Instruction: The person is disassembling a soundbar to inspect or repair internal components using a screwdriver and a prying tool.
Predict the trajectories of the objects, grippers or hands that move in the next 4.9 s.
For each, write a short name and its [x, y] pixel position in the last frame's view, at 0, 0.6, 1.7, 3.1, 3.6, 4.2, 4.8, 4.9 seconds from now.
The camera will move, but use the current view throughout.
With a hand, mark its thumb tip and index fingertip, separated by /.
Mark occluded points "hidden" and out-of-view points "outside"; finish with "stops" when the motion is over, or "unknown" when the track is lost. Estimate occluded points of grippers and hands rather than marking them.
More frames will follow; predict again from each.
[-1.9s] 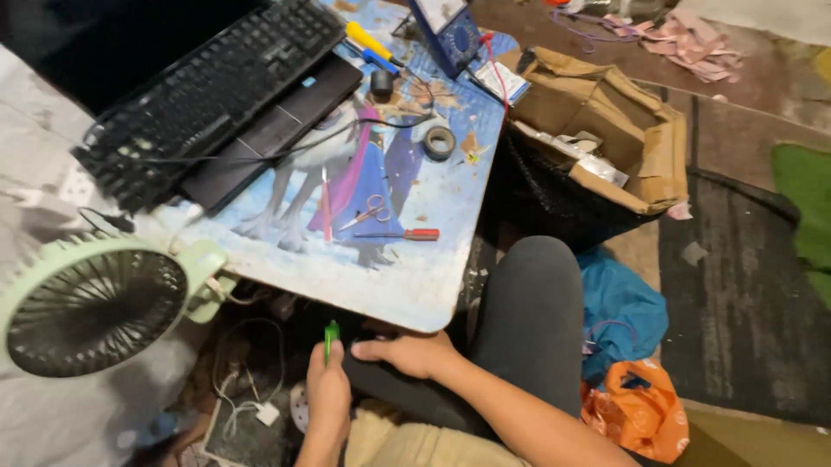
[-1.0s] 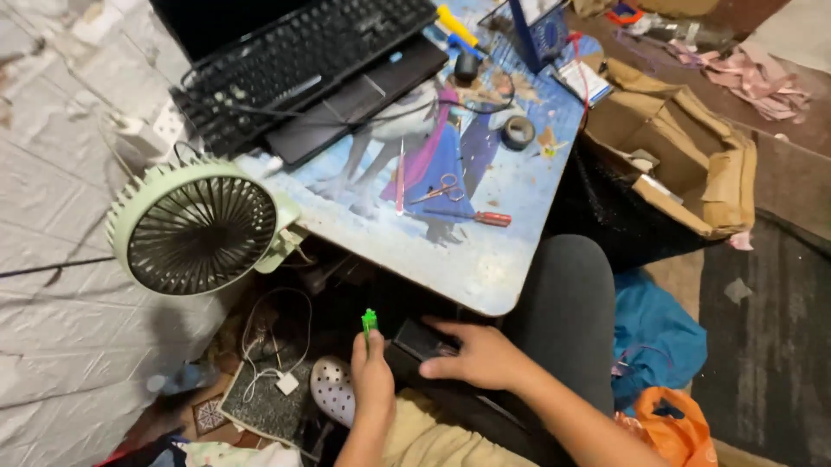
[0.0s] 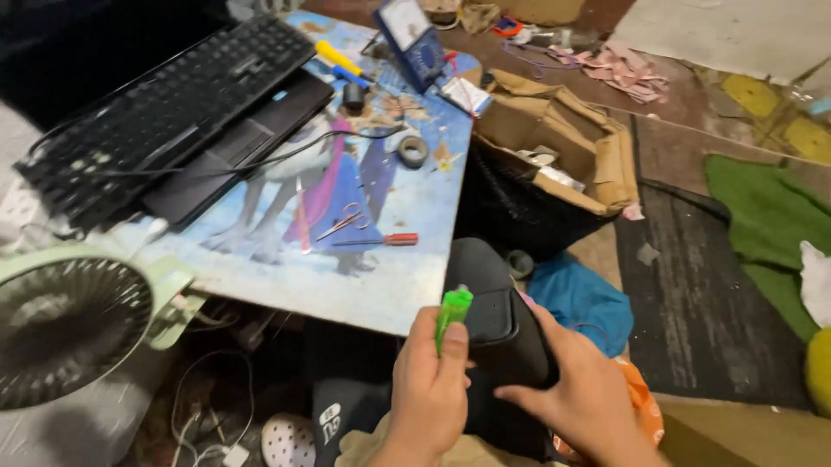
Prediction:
black soundbar: [504, 344] [579, 328] [588, 306] [522, 386] [515, 395] [551, 369] [537, 375] [538, 367]
green lighter: [451, 318] [495, 248] [502, 257] [441, 314] [456, 328] [498, 289] [476, 325] [478, 312]
left hand: [451, 324]/[458, 320] [497, 246]/[508, 243] [516, 256]/[524, 239] [446, 318]/[475, 327] [457, 330]/[473, 349] [501, 300]/[536, 312] [491, 328]/[500, 316] [487, 319]/[500, 317]
right hand: [499, 402]/[532, 302] [540, 328]/[525, 279] [506, 349]/[533, 276] [508, 426]/[543, 380] [530, 456]/[522, 373] [528, 426]/[562, 355] [524, 427]/[534, 366] [522, 421]/[533, 359]

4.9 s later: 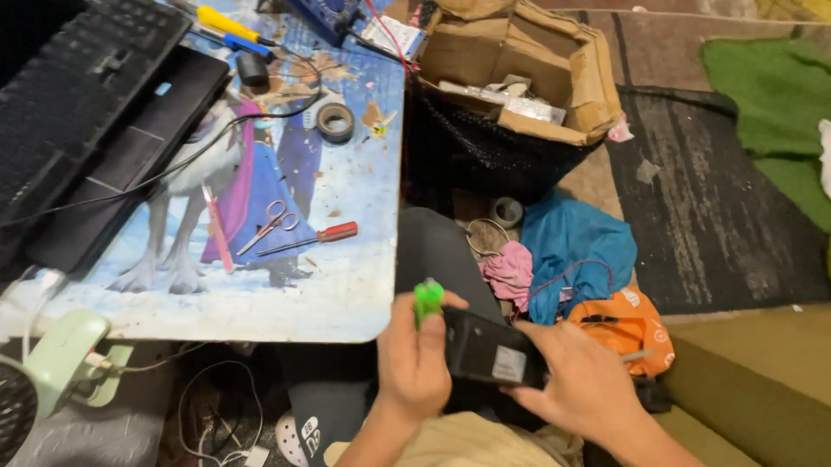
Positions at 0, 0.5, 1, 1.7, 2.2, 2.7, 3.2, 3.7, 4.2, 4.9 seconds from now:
black soundbar: [500, 355] [491, 347] [498, 352] [498, 352] [492, 334] [538, 332] [529, 327] [530, 333] [508, 334] [490, 348]
green lighter: [427, 302] [358, 291] [304, 288] stops
large brown-handled screwdriver: [626, 358] [566, 330] [489, 153] [344, 205] stops
left hand: [429, 316]/[453, 303] [361, 304]/[371, 287] [306, 295]/[290, 281] [462, 389]/[401, 332] [482, 367]/[446, 296] [413, 249]/[494, 219] [442, 253]/[485, 244] [445, 275]/[498, 257] [454, 286]/[502, 282] [448, 302]/[494, 304]
right hand: [511, 393]/[516, 325] [523, 346]/[523, 289] [521, 115]/[535, 109] [373, 233]/[358, 212] [528, 354]/[518, 289] [530, 279]/[496, 268] [510, 290]/[480, 256] [506, 355]/[492, 277] [501, 364]/[485, 292] [497, 384]/[493, 302]

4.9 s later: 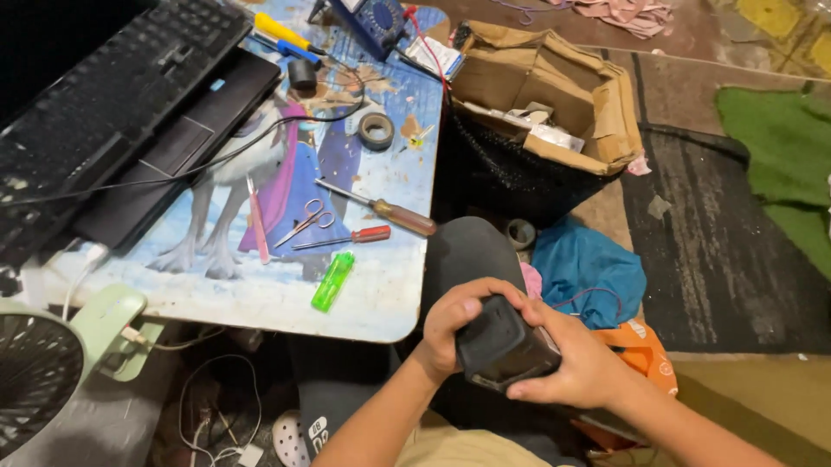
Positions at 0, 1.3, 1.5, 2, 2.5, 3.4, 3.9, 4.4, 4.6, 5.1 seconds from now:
black soundbar: [513, 353] [496, 376] [491, 366] [518, 362] [515, 364] [511, 356] [514, 366] [541, 379] [548, 383] [531, 374]
left hand: [479, 302]/[521, 309] [472, 326]/[496, 340] [471, 320]/[493, 332] [466, 302]/[490, 318] [460, 297]/[494, 310] [453, 288]/[485, 294] [450, 302]/[483, 307] [448, 310]/[479, 314] [452, 310]/[481, 315] [462, 313]/[487, 300]
right hand: [511, 392]/[510, 313] [498, 232]/[492, 226] [427, 161]/[422, 150] [437, 156]/[434, 161] [515, 345]/[511, 340] [512, 334]/[509, 322] [511, 357]/[503, 354] [503, 267]/[503, 264] [458, 213]/[453, 211] [408, 215]/[402, 203]

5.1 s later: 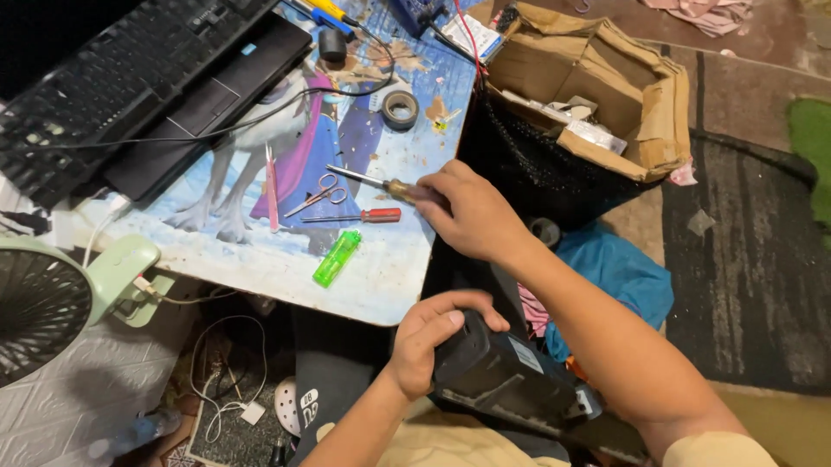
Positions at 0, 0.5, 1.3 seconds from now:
black soundbar: [522, 384] [541, 388] [543, 395]
large brown-handled screwdriver: [393, 188] [603, 277] [586, 316]
left hand: [462, 310]/[490, 300] [447, 300]/[483, 316] [439, 302]/[484, 315]
right hand: [421, 202]/[417, 189] [611, 287]/[598, 246] [594, 316]/[595, 304]

